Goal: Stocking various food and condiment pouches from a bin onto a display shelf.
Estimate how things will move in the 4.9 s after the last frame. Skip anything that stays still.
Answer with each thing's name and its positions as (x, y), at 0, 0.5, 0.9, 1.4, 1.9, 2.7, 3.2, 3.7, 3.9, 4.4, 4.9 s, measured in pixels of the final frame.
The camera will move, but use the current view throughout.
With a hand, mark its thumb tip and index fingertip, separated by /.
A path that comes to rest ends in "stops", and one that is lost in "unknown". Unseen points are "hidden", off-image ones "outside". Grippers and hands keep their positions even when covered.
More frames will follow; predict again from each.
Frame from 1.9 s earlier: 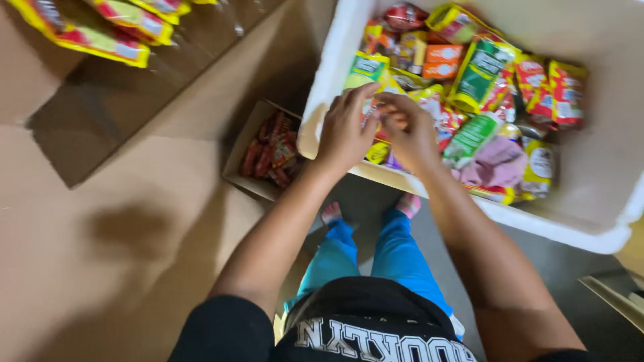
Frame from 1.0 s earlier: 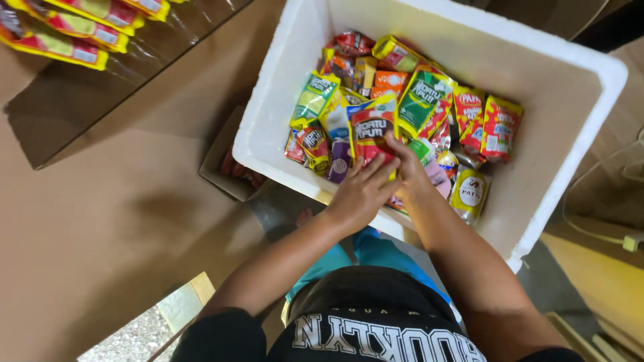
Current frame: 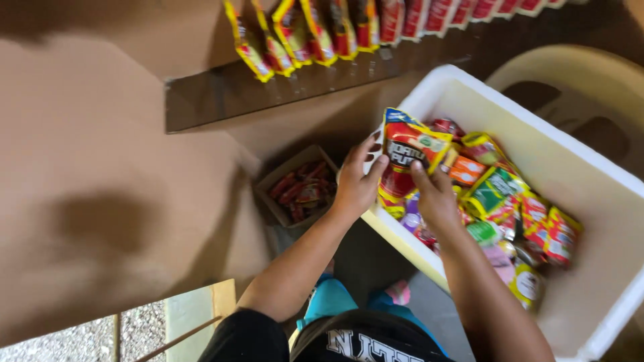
red and yellow Datu Puti pouch: (409, 156) (248, 92) (221, 62) (231, 46) (222, 68) stops
red and yellow Datu Puti pouch: hidden hidden hidden hidden hidden (384, 209) (455, 235) (557, 221) (529, 216) (498, 198) (396, 168)
left hand: (385, 158)/(375, 136) (246, 119)/(226, 92) (206, 73)/(218, 66) (230, 72)/(217, 53) (220, 91)/(195, 68) (410, 224)/(409, 220) (462, 246)/(481, 242) (441, 238)/(441, 230) (482, 235)/(482, 215) (450, 220)/(449, 210) (383, 195)/(367, 158)
right hand: (415, 167)/(407, 163) (238, 106)/(237, 95) (217, 80)/(218, 54) (223, 74)/(233, 54) (268, 113)/(271, 94) (452, 245)/(448, 240) (480, 224)/(444, 223) (571, 226)/(544, 208) (554, 234)/(529, 204) (535, 210)/(507, 193) (399, 174)/(395, 163)

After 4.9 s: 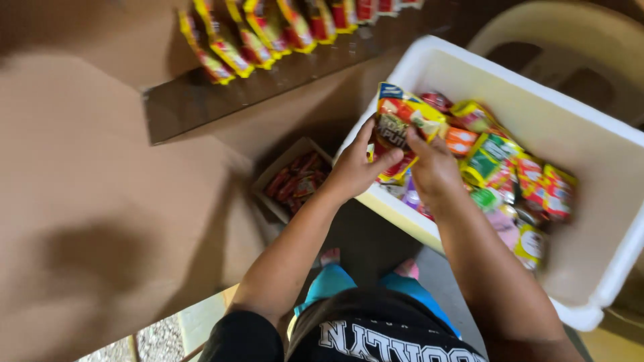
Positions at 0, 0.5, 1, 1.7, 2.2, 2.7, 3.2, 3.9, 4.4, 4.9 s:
red and yellow Datu Puti pouch: (402, 131) (226, 102) (187, 71) (169, 58) stops
red and yellow Datu Puti pouch: (471, 116) (471, 116) (471, 116) (471, 116) (471, 116) (452, 117) (458, 161) (446, 117) (257, 109) (144, 82)
left hand: (397, 153)/(374, 119) (220, 116)/(204, 101) (183, 84)/(148, 47) (178, 64)/(118, 48) (441, 130)/(447, 116) (470, 117)/(481, 101) (478, 167)/(478, 165) (431, 118)/(424, 84) (276, 145)/(241, 104) (153, 99)/(160, 89)
right hand: (412, 127)/(405, 118) (212, 107)/(212, 98) (176, 104)/(182, 65) (215, 115)/(206, 78) (435, 143)/(433, 133) (479, 166)/(479, 159) (497, 146)/(470, 144) (449, 117)/(443, 106) (256, 109)/(257, 104) (155, 115)/(154, 79)

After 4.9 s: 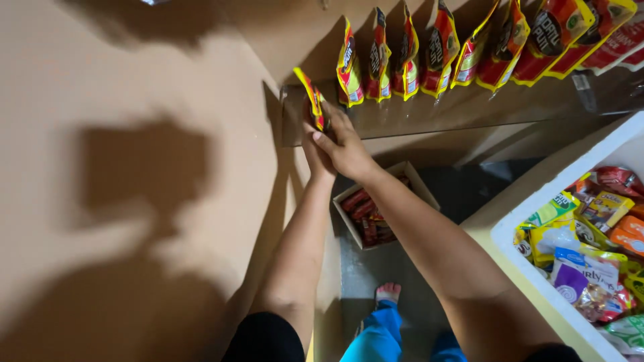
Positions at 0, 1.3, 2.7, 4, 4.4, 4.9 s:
red and yellow Datu Puti pouch: (313, 101) (309, 86) stops
red and yellow Datu Puti pouch: outside outside outside outside (525, 251) (266, 149)
white and green pouch: (626, 332) (626, 332) outside (616, 351) stops
left hand: (311, 115)/(318, 106) (466, 187)/(466, 174) outside (643, 297)/(636, 277) (486, 230)/(467, 218) (274, 147)/(271, 146)
right hand: (314, 136)/(324, 101) (463, 183)/(465, 165) outside outside/(643, 262) (501, 216)/(478, 198) (312, 184)/(313, 161)

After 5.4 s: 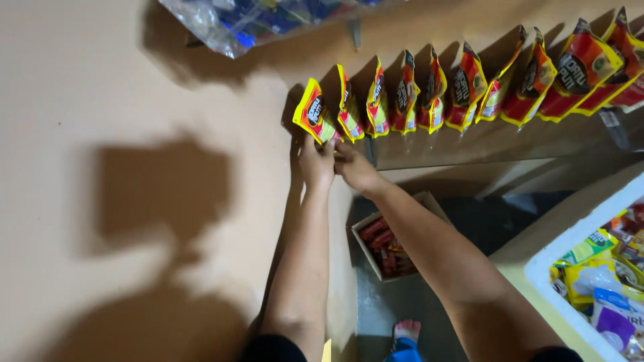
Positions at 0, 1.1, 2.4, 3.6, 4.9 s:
white and green pouch: outside outside outside (609, 329) (289, 146)
left hand: (331, 141)/(319, 131) (476, 213)/(476, 207) outside (585, 277)/(581, 285) (294, 158)/(284, 148)
right hand: (329, 164)/(323, 141) (481, 223)/(480, 202) outside outside/(588, 323) (323, 181)/(311, 151)

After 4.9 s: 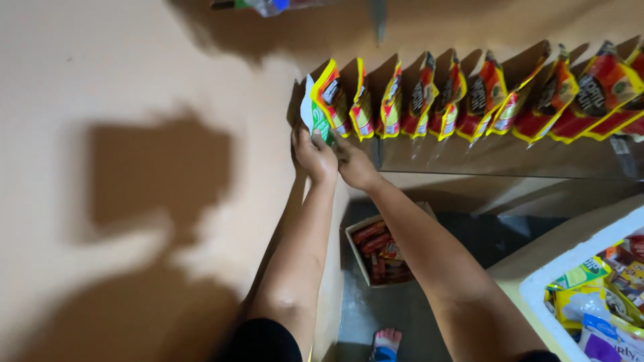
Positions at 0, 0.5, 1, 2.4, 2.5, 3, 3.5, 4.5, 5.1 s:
white and green pouch: (314, 116) (317, 107) (324, 109) (396, 145) stops
green and yellow Datu Puti pouch: (582, 274) (582, 274) (582, 274) outside outside outside outside outside outside
left hand: (316, 129)/(308, 117) (323, 136)/(305, 112) (320, 119)/(319, 116) outside outside outside outside outside outside
right hand: (338, 162)/(332, 128) (353, 177)/(348, 154) (422, 240)/(417, 227) outside outside outside outside outside outside

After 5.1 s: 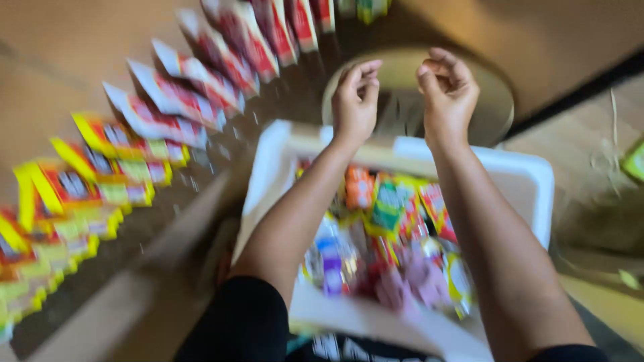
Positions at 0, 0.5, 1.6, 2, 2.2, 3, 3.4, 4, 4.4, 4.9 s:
green and yellow Datu Puti pouch: (391, 204) (377, 188) (425, 211) (407, 149) (398, 76) outside outside hidden hidden hidden
red Papa banana ketchup pouch: (402, 219) (402, 219) (402, 219) (402, 219) (402, 219) (402, 219) (402, 219) (402, 219) (419, 196) (411, 198)
left hand: (374, 78)/(375, 64) (383, 212)/(358, 185) (399, 230)/(380, 198) (377, 146)/(373, 137) (371, 85)/(360, 69) (359, 33)/outside (356, 47)/(358, 23) (420, 230)/(422, 208) (420, 238)/(402, 205) (386, 209)/(383, 203)
right hand: (422, 72)/(431, 55) (391, 231)/(389, 225) (416, 203)/(414, 187) (397, 161)/(400, 142) (390, 96)/(396, 85) (359, 7)/outside (391, 43)/(401, 24) (429, 249)/(437, 224) (447, 230)/(447, 222) (443, 239)/(443, 235)

